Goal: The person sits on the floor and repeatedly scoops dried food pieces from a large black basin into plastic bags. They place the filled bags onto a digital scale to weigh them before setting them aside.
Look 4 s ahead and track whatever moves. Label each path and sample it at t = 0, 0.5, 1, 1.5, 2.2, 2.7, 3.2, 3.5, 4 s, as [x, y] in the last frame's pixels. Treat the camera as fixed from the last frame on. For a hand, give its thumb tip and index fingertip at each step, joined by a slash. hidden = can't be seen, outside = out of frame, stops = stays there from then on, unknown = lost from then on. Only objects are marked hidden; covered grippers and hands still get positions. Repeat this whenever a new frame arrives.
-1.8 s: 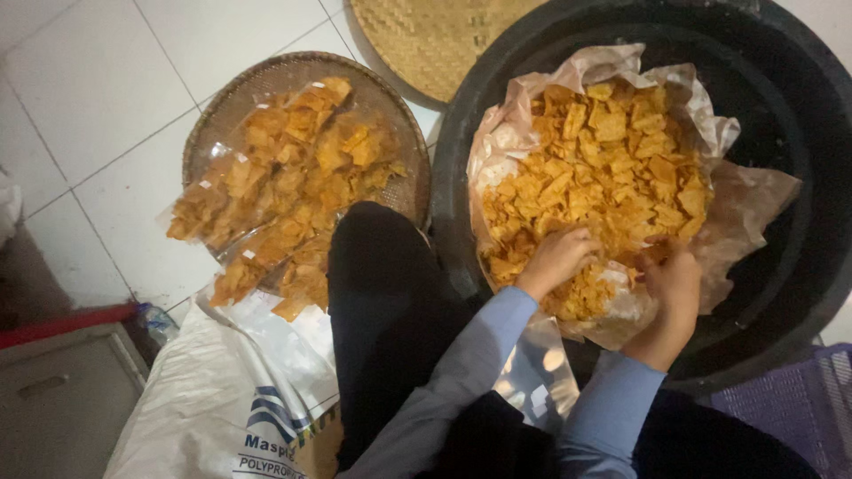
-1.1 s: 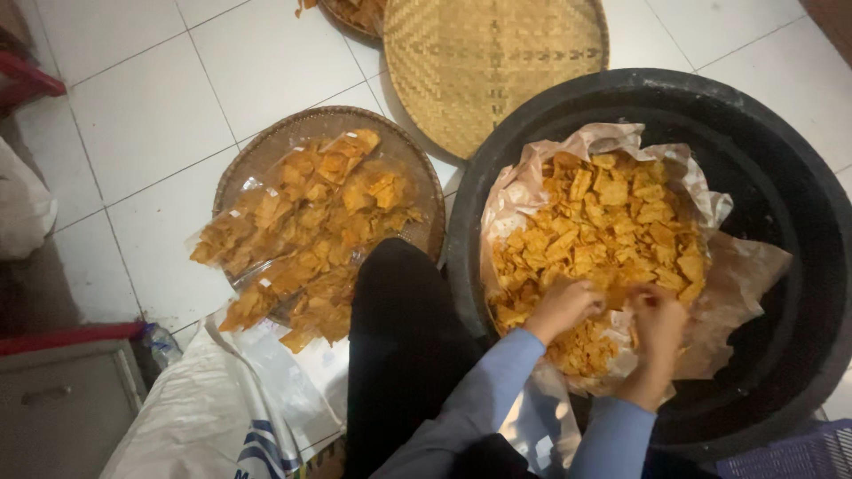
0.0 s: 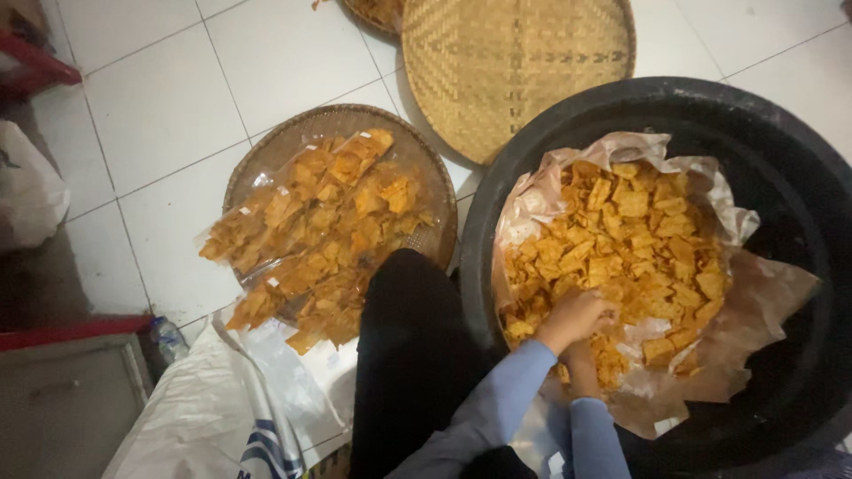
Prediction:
clear plastic bag filled with chips: [599, 353] [601, 365] [613, 351] [647, 399] [629, 385] [627, 375] [626, 373] [615, 381] [746, 447]
left hand: [611, 323]/[612, 317] [603, 328]/[601, 321] [615, 349]/[616, 344] [651, 399]/[655, 393] [630, 382]/[633, 372] [623, 376]/[629, 368] [619, 378]/[622, 374] [619, 392]/[621, 381] [605, 405]/[594, 375]
right hand: [536, 329]/[551, 299] [644, 337]/[638, 347] [653, 352]/[670, 337] [686, 415]/[714, 403] [639, 400]/[647, 390] [648, 394]/[656, 383] [667, 395]/[674, 387] [649, 381]/[655, 384] outside/[807, 476]

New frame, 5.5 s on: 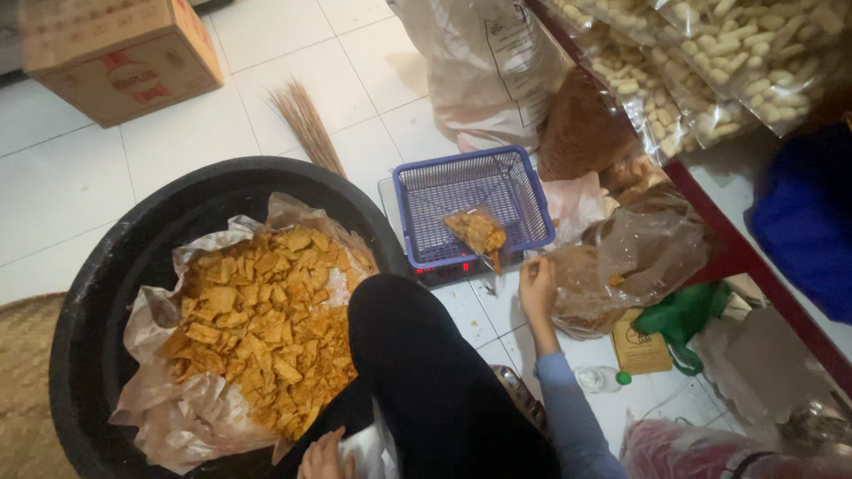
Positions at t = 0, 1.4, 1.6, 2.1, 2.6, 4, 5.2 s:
clear plastic bag filled with chips: [477, 236] [468, 213] [424, 213] [275, 341] [284, 374] [305, 385] outside
left hand: [353, 452]/[342, 422] [297, 443]/[288, 427] [279, 452]/[274, 435] [256, 414]/[236, 389] [265, 402]/[255, 398] [284, 395]/[286, 390] outside
right hand: [525, 265]/[530, 262] [487, 195]/[491, 194] [437, 180]/[439, 191] [288, 303]/[279, 296] [277, 350]/[276, 348] [299, 384]/[293, 385] [312, 349]/[298, 340]

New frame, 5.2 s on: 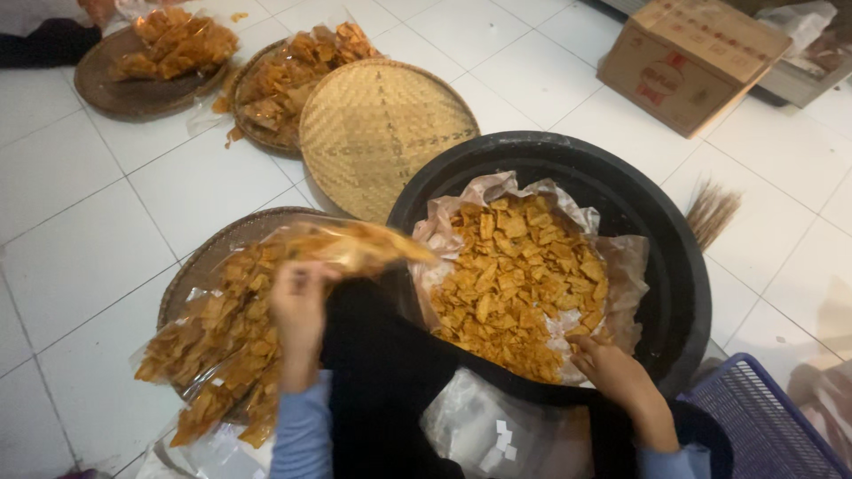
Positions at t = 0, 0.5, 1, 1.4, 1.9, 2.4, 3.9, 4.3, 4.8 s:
clear plastic bag filled with chips: [357, 249] [281, 217] [309, 232] stops
empty clear plastic bag: hidden hidden hidden hidden hidden hidden [525, 307] [576, 403] [561, 405]
left hand: [318, 259]/[323, 267] [265, 219]/[266, 225] [307, 238]/[293, 239] [381, 222]/[379, 233] [518, 383]/[541, 351] [577, 454]/[580, 429] [497, 314]/[498, 316] [553, 381]/[564, 385] [543, 379]/[560, 387]
right hand: [572, 356]/[568, 335] [581, 348]/[580, 331] [583, 349]/[580, 334] [581, 348]/[579, 332] [585, 349]/[584, 331] [584, 354]/[583, 336] [650, 333]/[655, 320] [597, 347]/[602, 334] [588, 350]/[591, 337]

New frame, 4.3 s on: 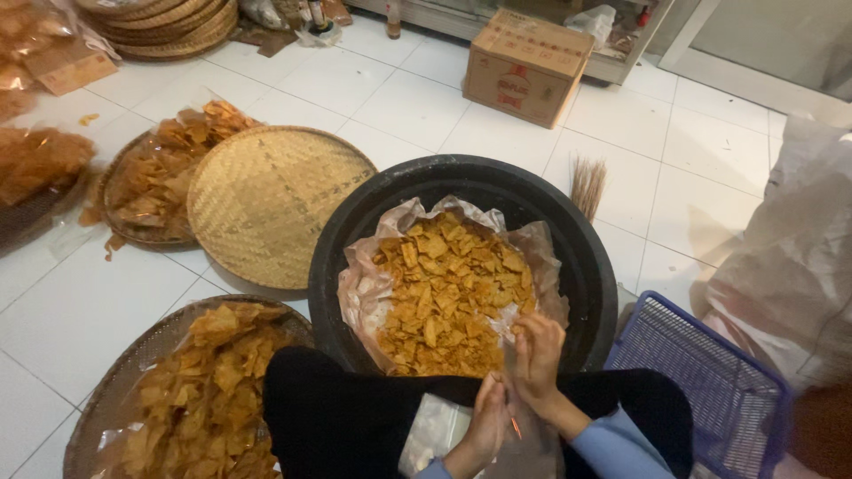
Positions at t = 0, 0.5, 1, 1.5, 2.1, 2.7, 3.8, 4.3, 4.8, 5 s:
empty clear plastic bag: [522, 392] [512, 400] [506, 402] [517, 395] [509, 424] [338, 470] outside [363, 478] [355, 433] [389, 354]
left hand: [499, 381]/[510, 380] [492, 382]/[509, 384] [498, 385]/[507, 391] [511, 398]/[518, 388] [482, 443]/[497, 415] outside/[287, 478] outside/[264, 470] [365, 432]/[370, 429] [343, 426]/[355, 408] [365, 352]/[366, 329]
right hand: [520, 335]/[520, 322] [514, 340]/[511, 328] [507, 345]/[504, 331] [522, 350]/[521, 336] [513, 428]/[514, 413] [444, 420]/[439, 402] [483, 381]/[479, 368] outside/[506, 465] [381, 478]/outside [440, 361]/[436, 343]

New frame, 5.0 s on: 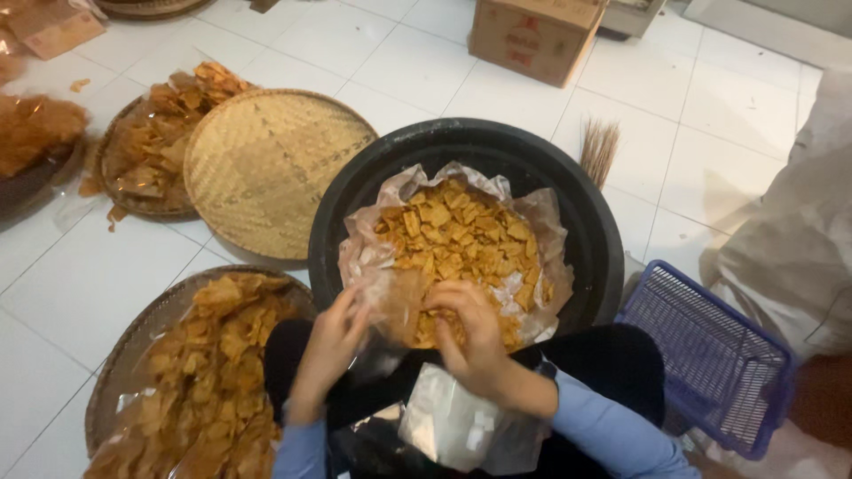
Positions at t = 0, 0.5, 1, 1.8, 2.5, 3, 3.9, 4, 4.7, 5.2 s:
empty clear plastic bag: [389, 317] [442, 293] [456, 289] [447, 308] [373, 258] [405, 277] [437, 304] [438, 305] [432, 301] [422, 243]
left hand: [366, 314]/[367, 290] [438, 271]/[445, 262] [474, 310]/[481, 304] [442, 277]/[448, 276] [360, 220]/[361, 214] [398, 248]/[405, 239] [422, 286]/[422, 289] [424, 283]/[422, 288] [416, 287]/[416, 289] [400, 274]/[400, 277]
right hand: [440, 323]/[435, 306] [451, 291]/[442, 277] [453, 328]/[450, 319] [451, 307]/[435, 296] [452, 302]/[450, 281] [409, 291]/[416, 266] [482, 283]/[483, 268] [485, 277]/[487, 262] [464, 279]/[465, 262] [497, 288]/[503, 281]

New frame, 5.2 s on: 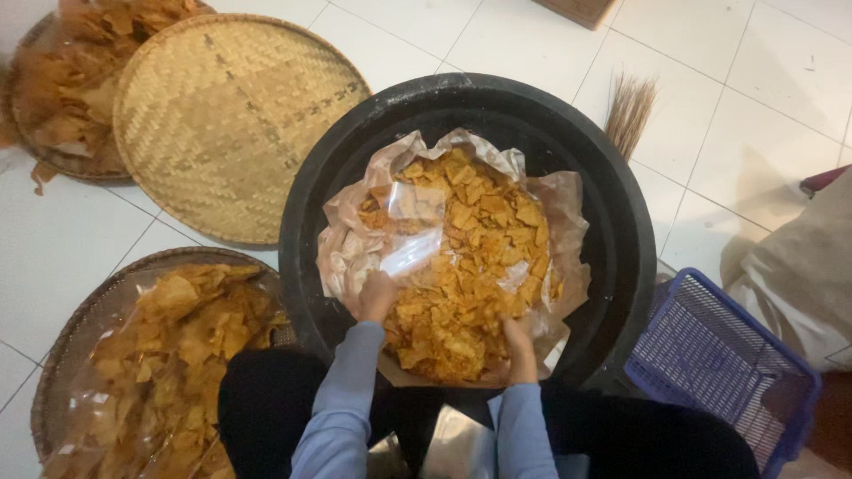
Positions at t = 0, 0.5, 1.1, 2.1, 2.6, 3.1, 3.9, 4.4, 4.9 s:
empty clear plastic bag: [413, 233] [413, 233] [425, 244] [474, 308] [473, 302] [514, 315] [503, 320] [506, 320] [473, 287]
left hand: [389, 274]/[388, 275] [398, 271]/[379, 257] [461, 242]/[459, 240] [452, 277]/[486, 288] [457, 285]/[467, 297] [500, 312]/[497, 321] [496, 316]/[496, 324] [485, 346]/[501, 317] [436, 275]/[449, 270]
right hand: [499, 301]/[507, 292] [496, 299]/[502, 289] [514, 286]/[519, 277] [489, 345]/[497, 332] [514, 325]/[519, 301] [565, 304]/[569, 295] [545, 299]/[552, 289] [543, 297]/[550, 289] [463, 304]/[463, 296]

